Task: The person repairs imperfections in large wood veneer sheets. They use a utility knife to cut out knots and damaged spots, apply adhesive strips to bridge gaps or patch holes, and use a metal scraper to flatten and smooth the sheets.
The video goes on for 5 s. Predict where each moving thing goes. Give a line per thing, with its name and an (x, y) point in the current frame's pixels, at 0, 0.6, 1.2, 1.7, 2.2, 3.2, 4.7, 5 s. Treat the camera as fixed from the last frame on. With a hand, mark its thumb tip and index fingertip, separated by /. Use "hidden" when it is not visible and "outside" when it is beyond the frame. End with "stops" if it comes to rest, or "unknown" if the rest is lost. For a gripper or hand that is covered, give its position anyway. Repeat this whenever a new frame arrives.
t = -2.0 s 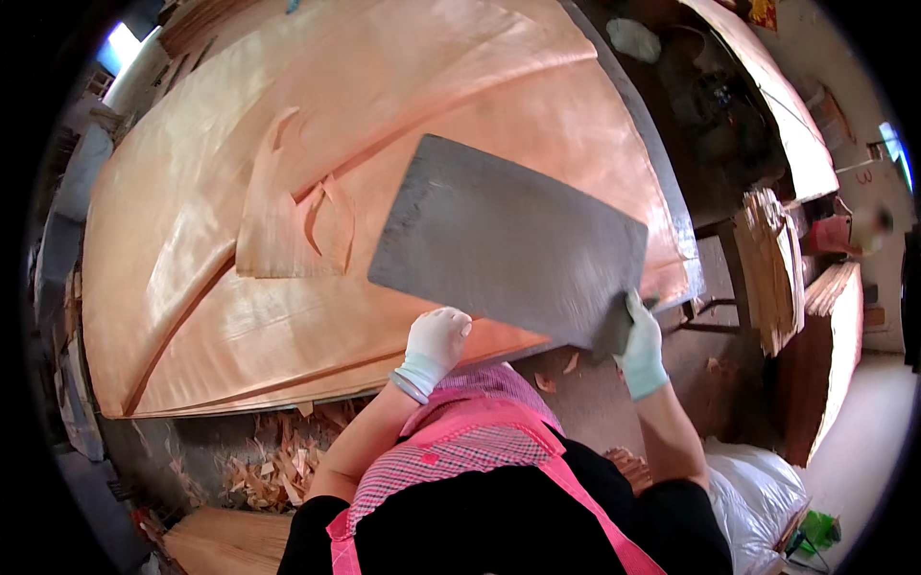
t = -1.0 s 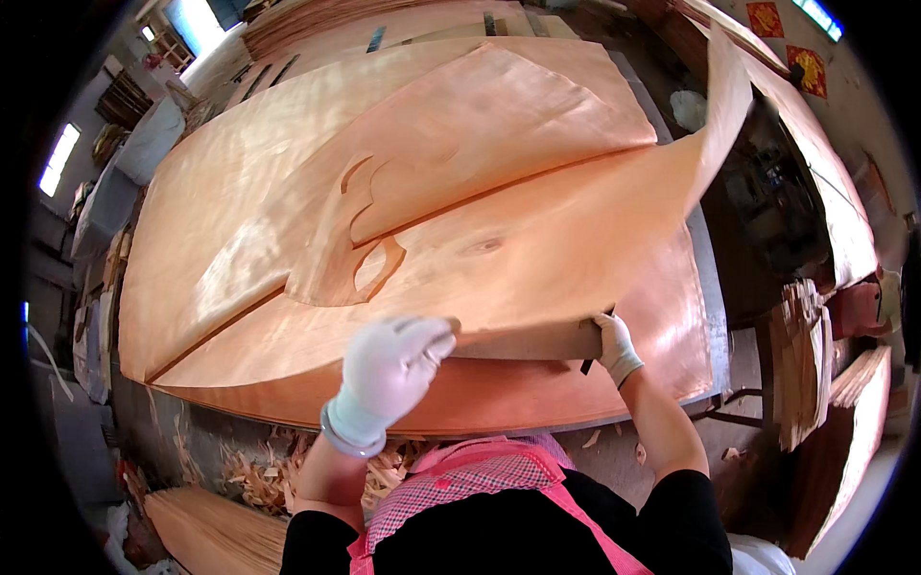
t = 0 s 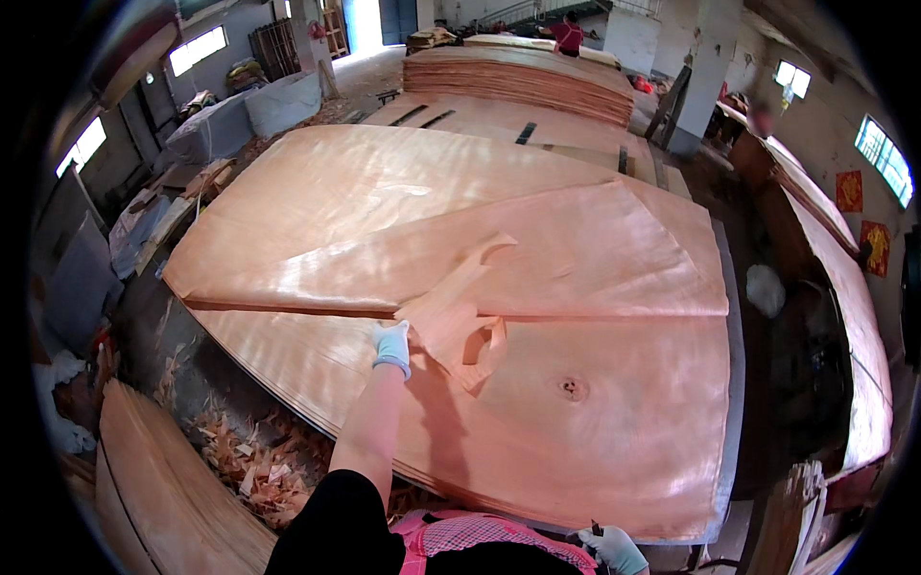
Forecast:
black utility knife: (596, 535) (566, 503) (591, 469) (604, 397) (602, 386) (622, 402) (634, 374) (701, 347)
veneer scrap with cut-out holes: (453, 319) (539, 355) (523, 447) (531, 420) (554, 413) (551, 424) stops
left hand: (405, 318)/(385, 318) (481, 321)/(484, 318) (461, 389)/(464, 381) (479, 366)/(474, 355) (550, 399)/(544, 377) (554, 396)/(536, 372) stops
right hand: (582, 533)/(577, 543) (562, 503)/(552, 511) (582, 470)/(576, 466) (600, 399)/(605, 400) (599, 390)/(604, 366) (635, 405)/(606, 399) (620, 376)/(622, 377) (706, 322)/(695, 316)

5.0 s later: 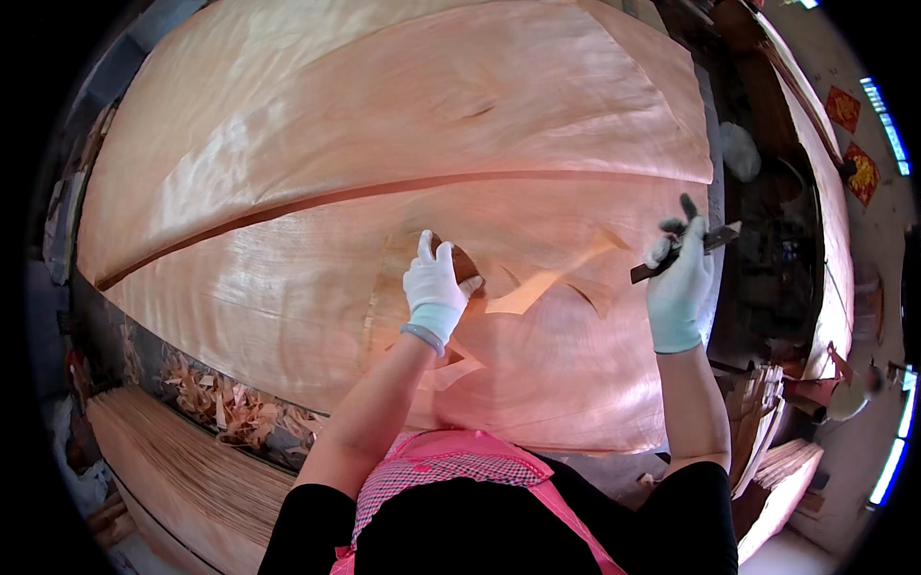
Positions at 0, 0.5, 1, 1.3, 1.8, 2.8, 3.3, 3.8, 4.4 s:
black utility knife: (686, 252) (537, 271) (539, 274) (524, 280) (506, 270) (262, 265) hidden hidden (190, 387)
veneer scrap with cut-out holes: (468, 309) (465, 308) (465, 309) (460, 320) (449, 350) (266, 300) stops
left hand: (473, 280)/(446, 248) (474, 281)/(450, 235) (475, 280)/(454, 243) (475, 283)/(455, 251) (384, 324)/(386, 315) (219, 379)/(205, 366) (203, 409)/(195, 397) (206, 411)/(201, 398) (167, 444)/(160, 431)
right hand: (700, 220)/(682, 200) (537, 284)/(549, 269) (537, 285)/(542, 275) (515, 286)/(507, 275) (506, 280)/(496, 277) (250, 271)/(220, 246) unknown

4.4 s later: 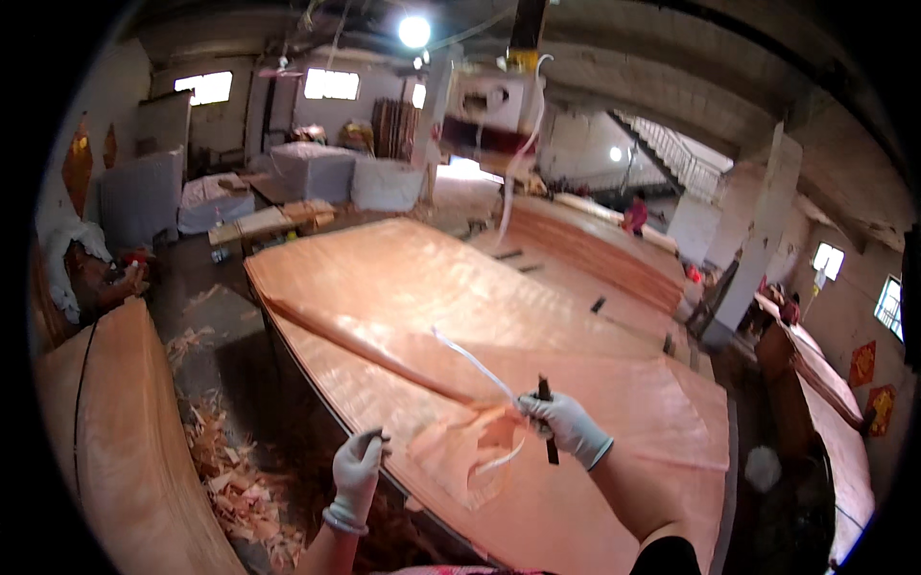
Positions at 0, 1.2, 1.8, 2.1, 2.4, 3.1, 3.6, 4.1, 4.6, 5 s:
black utility knife: (547, 420) (505, 572) (407, 574) (299, 474) (246, 405) (204, 319) (204, 281) (235, 256) (267, 252) (280, 259)
long white adhesive tape strip: (497, 385) (495, 524) (396, 516) (328, 494) (251, 426) (192, 336) (201, 289) (231, 263) (265, 251) (293, 260)
left hand: (378, 443)/(382, 433) (477, 573)/(475, 574) (331, 545)/(330, 545) (236, 448)/(240, 451) (189, 399)/(210, 413) (175, 321)/(178, 323) (176, 273)/(179, 274) (215, 244)/(216, 246) (264, 229)/(265, 230) (302, 251)/(302, 254)
right hand: (525, 399)/(522, 408) outside/(487, 553) outside (285, 481)/(284, 484) (234, 408)/(235, 415) (197, 320)/(199, 327) (199, 280)/(201, 284) (231, 254)/(234, 258) (263, 249)/(269, 254) (280, 258)/(286, 260)

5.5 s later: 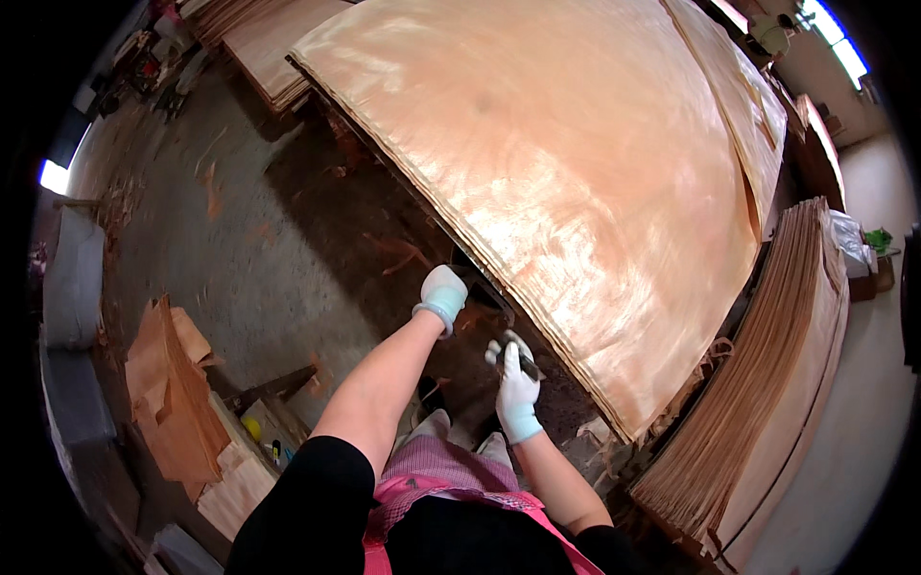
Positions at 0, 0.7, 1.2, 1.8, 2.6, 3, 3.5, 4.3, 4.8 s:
black utility knife: (521, 361) (496, 311) (496, 306) (490, 296) (544, 467) (659, 486) (751, 411) (809, 261) (803, 181)
long white adhesive tape strip: (482, 299) (479, 291) (463, 268) (268, 293) (523, 467) (658, 484) (750, 397) (803, 257) (798, 185)
left hand: (472, 273)/(467, 285) (468, 273)/(462, 280) (441, 257)/(439, 261) (74, 323)/(79, 320) (539, 483)/(532, 476) (661, 488)/(656, 479) (748, 404)/(744, 396) (806, 259)/(799, 259) (799, 189)/(795, 192)
right hand: (515, 344)/(507, 336) (499, 300)/(491, 309) (487, 300)/(503, 293) (513, 302)/(509, 294) (535, 483)/(525, 472) (651, 497)/(643, 493) (754, 398)/(746, 404) (804, 256)/(803, 257) (800, 185)/(800, 186)

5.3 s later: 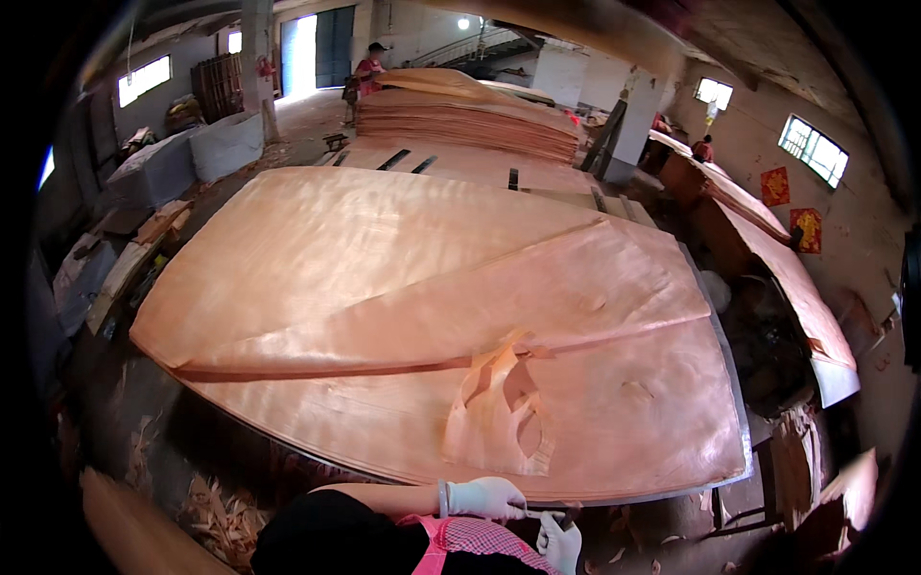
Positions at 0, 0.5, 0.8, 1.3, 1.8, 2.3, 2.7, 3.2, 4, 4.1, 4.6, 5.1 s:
black utility knife: (566, 522) (654, 473) (658, 445) (645, 403) (643, 403) (639, 404) (641, 404) (662, 406) (665, 421) (663, 421) (658, 413) (650, 461)
long white adhesive tape strip: (541, 515) (556, 464) (568, 412) (607, 423) (584, 447) (579, 454) (564, 451) (606, 461) (597, 461) (596, 463) (520, 497) hidden
left hand: (524, 517)/(520, 518) (557, 470)/(546, 479) (571, 420)/(565, 426) (614, 410)/(615, 415) (616, 400)/(615, 407) (612, 407)/(610, 420) (589, 403)/(580, 411) (646, 423)/(643, 428) (639, 421)/(628, 431) (634, 422)/(623, 431) (467, 510)/(457, 506) (518, 526)/(516, 522)
right hand: (549, 515)/(546, 519) (644, 469)/(631, 469) (649, 445)/(643, 434) (638, 405)/(626, 396) (633, 405)/(623, 398) (628, 410)/(613, 399) (635, 415)/(614, 409) (650, 413)/(651, 417) (661, 422)/(634, 419) (661, 422)/(633, 419) (661, 416)/(645, 403) (649, 462)/(635, 450)

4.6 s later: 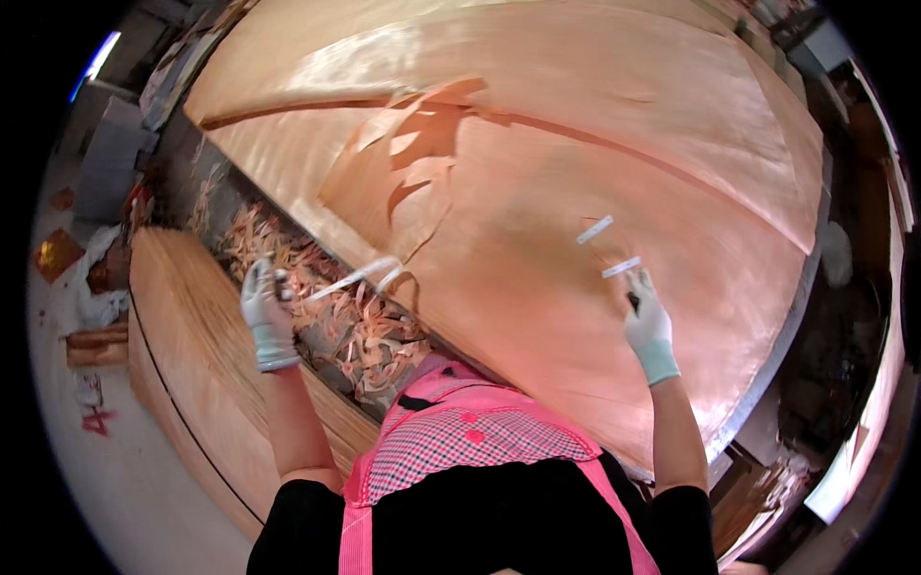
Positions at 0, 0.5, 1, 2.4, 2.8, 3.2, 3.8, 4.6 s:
black utility knife: (633, 302) (563, 353) (558, 384) (590, 370) (705, 63) outside (617, 279) (653, 355)
veneer scrap with cut-out holes: (396, 170) (396, 170) (396, 170) (364, 145) (229, 124) (486, 130) (521, 158) (532, 159)
large wood veneer sheet: (511, 237) (511, 237) (515, 225) (512, 207) (593, 130) (597, 48) (562, 62) (562, 62)
eye-shaped veneer piece with knot: hidden hidden hidden hidden (613, 246) (613, 246) (607, 243) (598, 471)
left hand: (263, 261)/(268, 254) (340, 308)/(346, 303) (404, 295)/(402, 299) (308, 164)/(311, 160) (302, 158)/(286, 152) (481, 123)/(481, 108) (484, 166)/(484, 139) (501, 342)/(513, 329)
right hand: (635, 310)/(627, 274) (562, 354)/(556, 322) (551, 385)/(552, 356) (598, 374)/(598, 349) (725, 83)/(707, 62) outside (633, 293)/(627, 283) (648, 354)/(655, 355)

